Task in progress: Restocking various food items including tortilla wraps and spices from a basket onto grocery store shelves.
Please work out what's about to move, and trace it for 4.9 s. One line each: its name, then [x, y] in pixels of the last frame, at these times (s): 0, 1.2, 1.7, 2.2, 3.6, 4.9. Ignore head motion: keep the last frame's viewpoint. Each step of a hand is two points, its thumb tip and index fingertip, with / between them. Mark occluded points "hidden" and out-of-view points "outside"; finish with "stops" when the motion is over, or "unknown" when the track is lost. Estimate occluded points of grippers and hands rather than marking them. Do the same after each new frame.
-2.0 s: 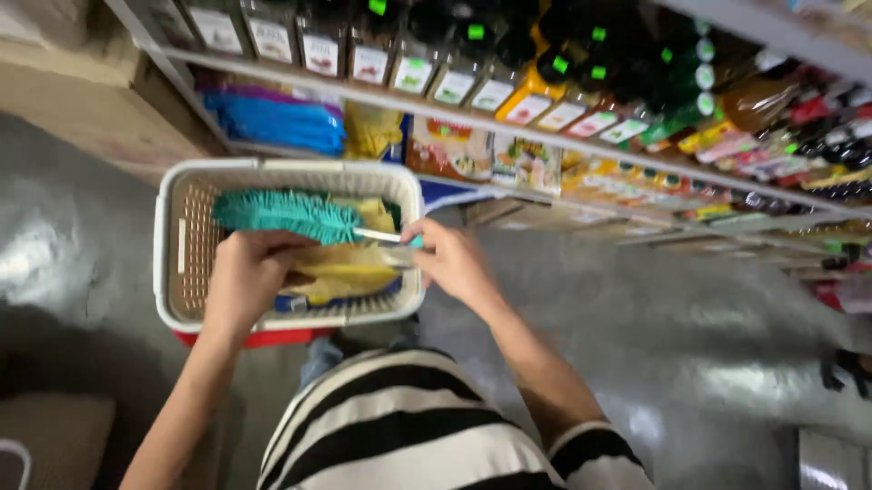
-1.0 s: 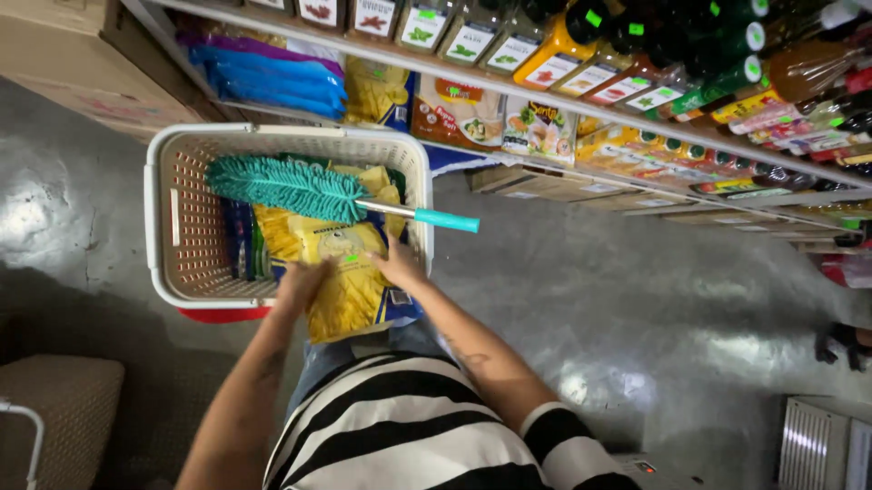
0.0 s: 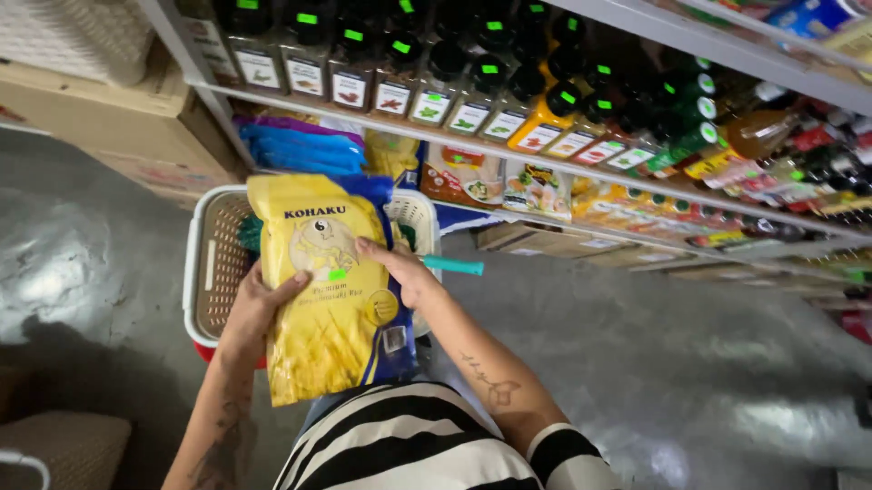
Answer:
yellow Kohaku rice bag: [331, 283] [476, 182] [423, 174] [415, 178] [431, 154] [431, 154]
yellow Kohaku rice bag: [331, 269] [331, 269] [331, 269] [331, 269] [389, 270] [423, 279]
left hand: [309, 278]/[304, 256] [465, 172]/[468, 166] [418, 154]/[424, 137] [418, 179]/[420, 168] [385, 283]/[390, 281] [391, 303]/[427, 284]
right hand: [361, 246]/[354, 244] [501, 179]/[489, 176] [456, 159]/[454, 155] [435, 176]/[443, 163] [406, 314]/[403, 289] [454, 303]/[459, 284]

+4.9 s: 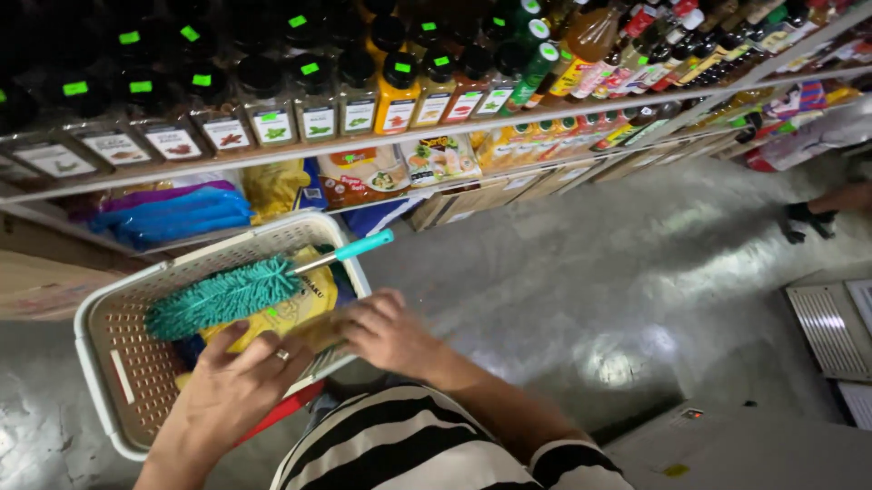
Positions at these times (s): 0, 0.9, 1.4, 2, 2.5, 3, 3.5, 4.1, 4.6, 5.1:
yellow Kohaku rice bag: [300, 340] [340, 352] [313, 345] [268, 349] [329, 318] [335, 312] [295, 327] [319, 292] [379, 179] [299, 193]
left hand: [276, 381]/[308, 343] [307, 378]/[331, 353] [207, 369]/[264, 384] [261, 369]/[257, 343] [307, 336]/[311, 317] [318, 322]/[322, 309] [279, 324]/[292, 320] [307, 296]/[320, 291] [366, 181]/[366, 178] [280, 183]/[272, 162]
right hand: [348, 345]/[342, 325] [347, 369]/[330, 317] [344, 344]/[325, 327] [366, 333]/[344, 306] [352, 287]/[342, 277] [364, 225]/[341, 233] [335, 314]/[327, 311] [373, 283]/[361, 283] [405, 179]/[398, 175] [316, 171]/[315, 162]

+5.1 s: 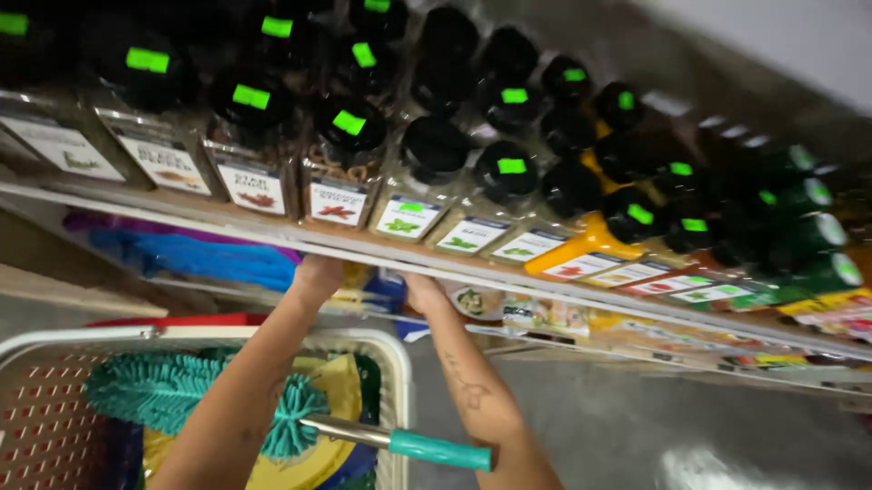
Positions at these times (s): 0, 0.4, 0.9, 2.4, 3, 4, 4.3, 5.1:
yellow Kohaku rice bag: [365, 287] [363, 286] [332, 279] [301, 411] stops
yellow Kohaku rice bag: [279, 456] [279, 456] [279, 456] outside outside outside outside outside
left hand: [347, 259]/[350, 233] [343, 275]/[348, 249] [337, 301]/[337, 293] outside outside outside outside outside
right hand: [397, 261]/[400, 248] [385, 271]/[390, 252] [409, 292]/[410, 287] outside outside outside outside outside

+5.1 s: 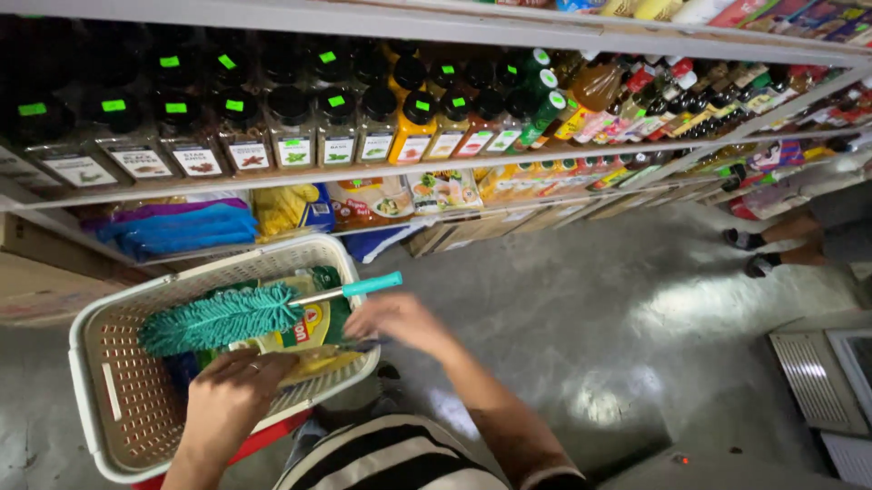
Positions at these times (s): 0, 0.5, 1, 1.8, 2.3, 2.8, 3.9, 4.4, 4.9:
teal microfiber duster: [256, 312] [256, 312] [256, 312] [256, 312] [256, 312] [256, 312] [256, 312] [197, 306] [174, 284]
yellow Kohaku rice bag: [307, 365] [328, 326] [347, 288] [331, 303] [322, 203] [297, 208] [248, 208] stops
green Mission tortilla pack: [297, 331] [297, 331] [297, 331] [297, 331] [297, 331] [297, 331] [247, 344] [259, 348] [228, 337]
left hand: [273, 378]/[288, 360] [310, 405]/[338, 368] [291, 383]/[299, 344] [316, 306]/[324, 299] [305, 185]/[303, 177] [266, 188]/[257, 162] [215, 381]/[204, 388] [231, 383]/[204, 394] [217, 382]/[212, 398]
right hand: [360, 340]/[353, 339] [369, 302]/[323, 316] [393, 282]/[385, 249] [364, 301]/[359, 276] [345, 180]/[343, 163] [314, 173]/[312, 171] [282, 347]/[288, 339] [267, 308]/[255, 287] [252, 344]/[239, 336]

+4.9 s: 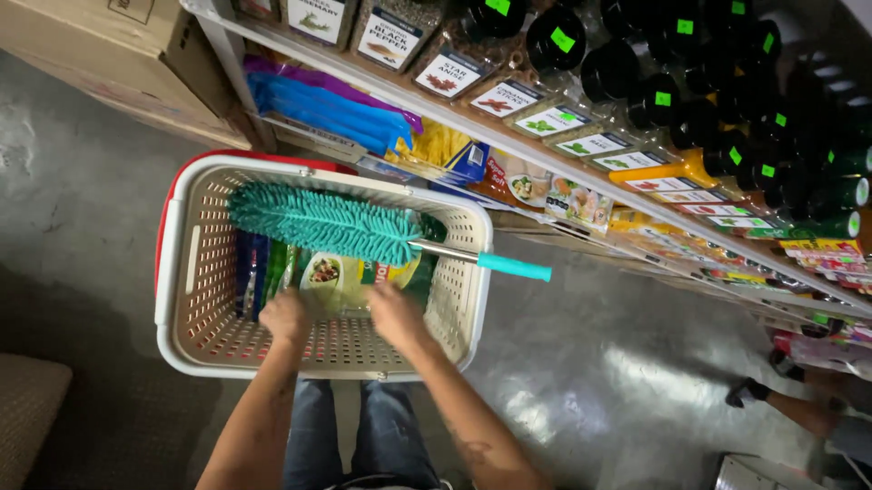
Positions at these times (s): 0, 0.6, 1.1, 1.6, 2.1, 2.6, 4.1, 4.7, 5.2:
teal microfiber duster: [362, 233] [362, 233] [362, 233] [362, 233] [362, 233] [362, 233] [362, 233] [371, 230] [381, 284]
green Mission tortilla pack: [357, 276] [382, 268] [370, 281] [382, 284] [396, 289] [390, 282] [389, 285] [382, 291] [382, 291]
green Mission tortilla pack: hidden [345, 284] [344, 283] [363, 279] [356, 298] [357, 292] hidden [326, 294] [326, 294]
brown Mission tortilla pack: hidden hidden [313, 280] [313, 280] [313, 280] [313, 280] [325, 299] [260, 288] [261, 282]
left hand: [307, 291]/[295, 302] [315, 293]/[291, 289] [328, 302]/[321, 304] [351, 290]/[352, 300] [345, 298]/[350, 295] [351, 298]/[355, 298] [299, 307]/[284, 310] [227, 311]/[213, 300] [220, 308]/[208, 307]
right hand: [379, 300]/[370, 285] [411, 298]/[409, 276] [393, 314]/[394, 289] [401, 305]/[409, 290] [405, 294]/[413, 293] [393, 304]/[402, 288] [399, 295]/[405, 289] [417, 269]/[419, 248] [428, 330]/[446, 295]

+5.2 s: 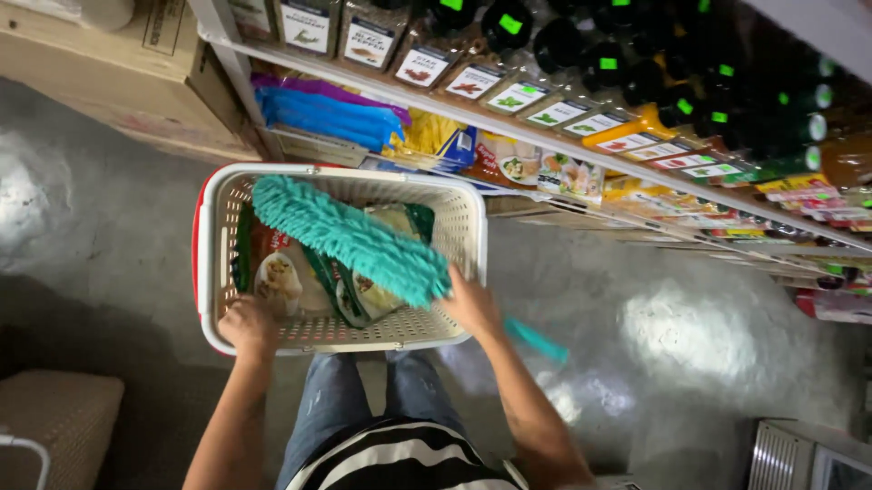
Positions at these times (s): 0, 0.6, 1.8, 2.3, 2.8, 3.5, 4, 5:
teal microfiber duster: [388, 260] [329, 218] [339, 297] [413, 244] [433, 266] stops
brown Mission tortilla pack: [282, 272] [299, 294] [433, 267] [146, 365] [280, 309] [597, 302] [600, 317] [557, 203]
left hand: [250, 301]/[240, 301] [371, 311]/[359, 337] [367, 304]/[379, 286] [251, 318]/[266, 300] [297, 306]/[308, 289] [497, 304]/[494, 289] [584, 301]/[580, 293] [525, 199]/[519, 190]
right hand: [437, 298]/[450, 265] [386, 357]/[415, 295] [457, 427]/[444, 390] [459, 307]/[468, 296] [431, 248]/[404, 233] [749, 319]/[760, 301] [654, 359]/[632, 336] [573, 241]/[581, 223]

